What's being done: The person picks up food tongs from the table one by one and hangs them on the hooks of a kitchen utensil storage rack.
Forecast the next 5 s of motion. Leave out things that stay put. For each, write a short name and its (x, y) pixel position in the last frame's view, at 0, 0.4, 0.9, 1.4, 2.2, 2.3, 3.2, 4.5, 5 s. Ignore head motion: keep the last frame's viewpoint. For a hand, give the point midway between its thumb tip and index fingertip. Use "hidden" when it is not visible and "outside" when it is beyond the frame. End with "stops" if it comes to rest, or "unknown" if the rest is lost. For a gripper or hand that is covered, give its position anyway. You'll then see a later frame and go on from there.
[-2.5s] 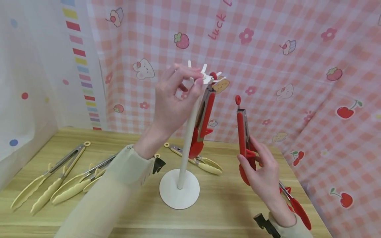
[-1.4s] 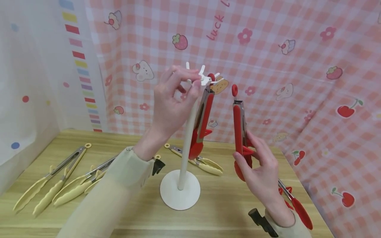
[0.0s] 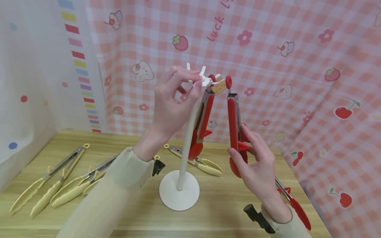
red silicone tongs: (235, 129) (232, 128) (230, 129) (230, 129) (225, 130) (224, 131) (219, 132) (211, 131) (208, 129)
right hand: (231, 137) (231, 136) (229, 136) (228, 136) (222, 139) (221, 139) (216, 140) (206, 139) (204, 138)

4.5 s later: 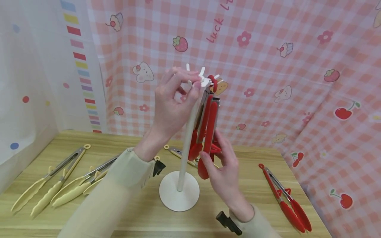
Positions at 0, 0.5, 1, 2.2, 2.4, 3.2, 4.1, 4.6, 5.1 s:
red silicone tongs: (210, 131) (207, 130) (206, 130) (204, 129) (203, 129) stops
right hand: (206, 139) (203, 138) (202, 137) (201, 138) (200, 138) (200, 138) (204, 141) (210, 145) (215, 147)

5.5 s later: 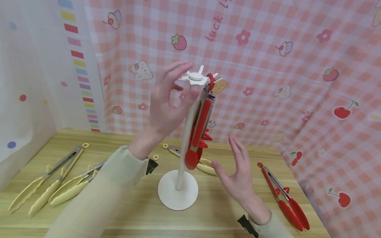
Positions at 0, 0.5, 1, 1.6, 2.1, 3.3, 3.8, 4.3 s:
left hand: (193, 77) (185, 67) (191, 77) (192, 79) (192, 79) (189, 79) stops
right hand: (219, 146) (230, 145) (242, 148) (251, 151) (259, 157) (265, 171) (266, 175) (268, 179)

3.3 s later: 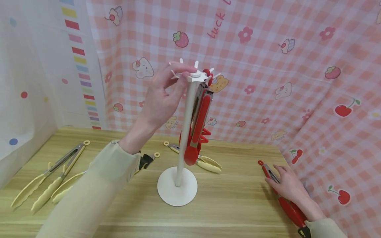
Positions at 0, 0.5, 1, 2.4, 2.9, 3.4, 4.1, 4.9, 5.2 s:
red silicone tongs: (282, 193) (282, 193) (282, 193) (281, 191) (278, 190) (273, 188) (263, 175) (248, 166) (245, 163)
right hand: (265, 169) (267, 173) (269, 177) (266, 178) (262, 178) (257, 175) (250, 162) (237, 156) (235, 154)

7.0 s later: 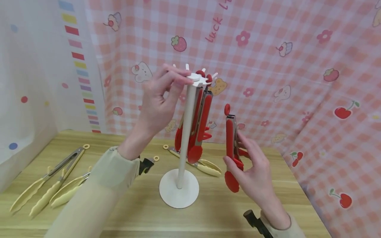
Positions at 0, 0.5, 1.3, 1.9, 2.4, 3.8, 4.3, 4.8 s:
red silicone tongs: (232, 147) (230, 143) (228, 137) (229, 132) (228, 129) (224, 126) (221, 126) (218, 127)
right hand: (228, 143) (226, 141) (224, 135) (225, 129) (225, 126) (221, 123) (218, 123) (215, 125)

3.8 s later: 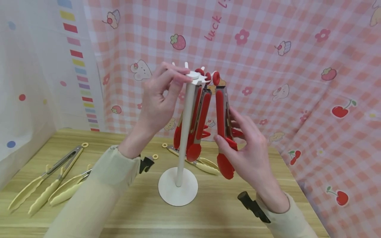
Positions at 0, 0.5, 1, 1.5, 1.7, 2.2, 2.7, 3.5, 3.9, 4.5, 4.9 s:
red silicone tongs: (223, 124) (220, 124) (217, 126) (214, 129) (211, 130) (206, 130) (203, 129) stops
right hand: (220, 121) (217, 122) (214, 123) (208, 127) (206, 128) (202, 129) (201, 130) (199, 130) (198, 133) stops

